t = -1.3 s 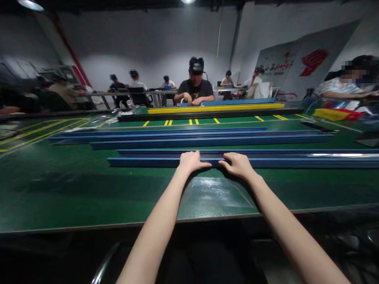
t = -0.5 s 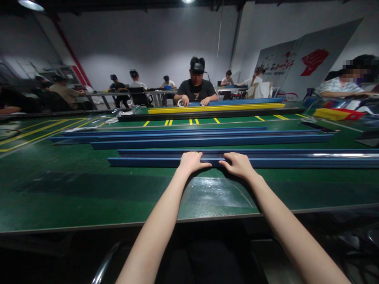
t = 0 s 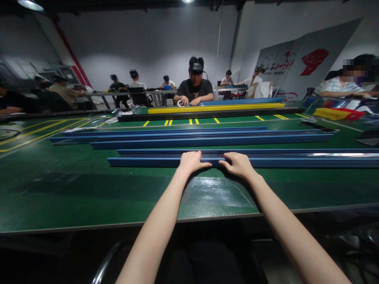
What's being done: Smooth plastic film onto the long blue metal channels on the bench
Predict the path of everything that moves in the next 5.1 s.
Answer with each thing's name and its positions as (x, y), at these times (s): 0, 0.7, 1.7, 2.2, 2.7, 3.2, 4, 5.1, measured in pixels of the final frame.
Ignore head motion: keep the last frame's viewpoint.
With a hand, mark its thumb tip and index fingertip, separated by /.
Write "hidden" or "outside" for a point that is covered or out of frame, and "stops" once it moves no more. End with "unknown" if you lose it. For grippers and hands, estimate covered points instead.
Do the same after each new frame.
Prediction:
left hand: (211, 165)/(199, 159) (212, 165)/(198, 160) (211, 165)/(201, 157) (211, 166)/(200, 158) (211, 165)/(200, 158) (213, 166)/(203, 160) (216, 165)/(209, 162) (216, 165)/(209, 162)

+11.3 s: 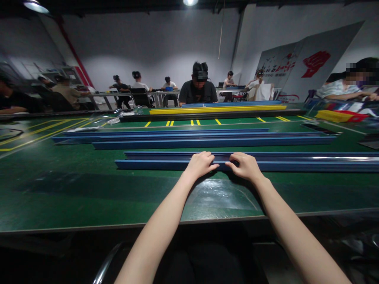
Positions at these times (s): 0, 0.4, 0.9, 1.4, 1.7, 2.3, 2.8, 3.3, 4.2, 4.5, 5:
long blue metal channel: (254, 163) (255, 163) (254, 163) (262, 163) (262, 163) (262, 163) (266, 163) (262, 162) (256, 162) stops
left hand: (218, 166)/(211, 163) (217, 166)/(211, 164) (207, 167)/(200, 165) (207, 166)/(202, 165) (208, 166)/(202, 165) (208, 166)/(202, 165) (207, 168)/(202, 166) (201, 171)/(197, 166) (187, 167)/(185, 163) (181, 168)/(179, 166) (177, 166)/(173, 165)
right hand: (226, 162)/(230, 164) (224, 164)/(226, 164) (223, 163)/(226, 165) (232, 162)/(234, 165) (230, 162)/(233, 165) (219, 163)/(221, 165) (226, 164)/(229, 167) (220, 166)/(224, 168) (204, 166)/(204, 164) (194, 165)/(197, 165) (196, 165)/(199, 168)

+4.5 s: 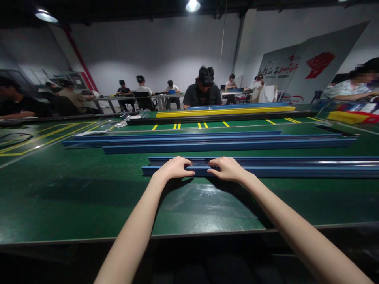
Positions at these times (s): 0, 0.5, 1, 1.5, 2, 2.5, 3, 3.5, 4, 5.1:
long blue metal channel: (277, 168) (277, 168) (277, 170) (280, 170) (274, 170) (274, 171) (274, 172) (275, 170) (267, 170) (257, 170)
left hand: (194, 173)/(191, 171) (190, 171)/(185, 169) (195, 173)/(189, 170) (197, 172)/(191, 170) (195, 174)/(187, 170) (196, 175)/(183, 172) (196, 174)/(182, 173) (192, 176)/(181, 173) (178, 173)/(171, 174) (175, 173)/(168, 173)
right hand: (208, 170)/(211, 170) (210, 170)/(213, 173) (215, 170)/(218, 174) (207, 174)/(210, 171) (210, 171)/(215, 173) (211, 172)/(217, 174) (211, 173)/(215, 172) (211, 173)/(216, 174) (206, 172)/(213, 175) (190, 172)/(196, 173)

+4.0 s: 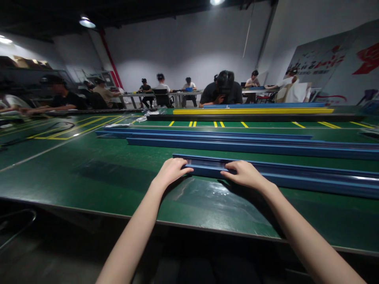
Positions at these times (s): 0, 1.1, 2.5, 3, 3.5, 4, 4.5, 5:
long blue metal channel: (291, 177) (279, 176) (280, 177) (278, 176) (276, 175) (289, 177) (296, 179) (307, 179)
left hand: (192, 169)/(186, 169) (190, 169)/(183, 168) (189, 163)/(181, 168) (172, 154)/(171, 161) (174, 156)/(173, 161) (191, 157)/(190, 157) (235, 163)/(231, 163) (249, 163)/(241, 163)
right hand: (221, 172)/(227, 176) (205, 169)/(211, 171) (205, 169)/(209, 173) (202, 169)/(203, 170) (189, 170)/(191, 170) (207, 174)/(208, 172) (246, 176)/(246, 175) (254, 174)/(256, 163)

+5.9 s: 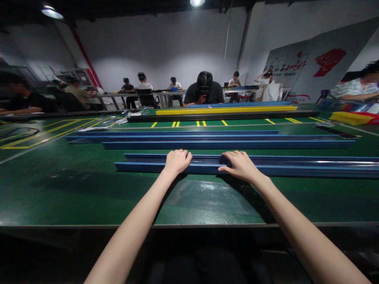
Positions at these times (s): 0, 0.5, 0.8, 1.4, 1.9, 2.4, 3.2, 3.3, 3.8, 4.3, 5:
long blue metal channel: (250, 166) (236, 164) (229, 161) (221, 157) (220, 153) (217, 152) (217, 149) (217, 150) (219, 150) (218, 152) (209, 158)
left hand: (190, 153)/(186, 159) (194, 152)/(192, 156) (182, 151)/(180, 156) (173, 148)/(174, 150) (174, 144)/(175, 143) (172, 143)/(174, 142) (175, 140)/(175, 141) (175, 140)/(175, 141) (175, 139)/(174, 142) (180, 135)/(178, 141) (194, 137)/(191, 131)
right hand: (219, 168)/(221, 157) (201, 167)/(204, 156) (219, 163)/(219, 153) (213, 157)/(214, 144) (211, 153)/(212, 142) (208, 149)/(213, 145) (208, 141)/(213, 141) (208, 141)/(213, 141) (209, 142)/(213, 142) (211, 141)/(212, 143) (214, 136)/(214, 131)

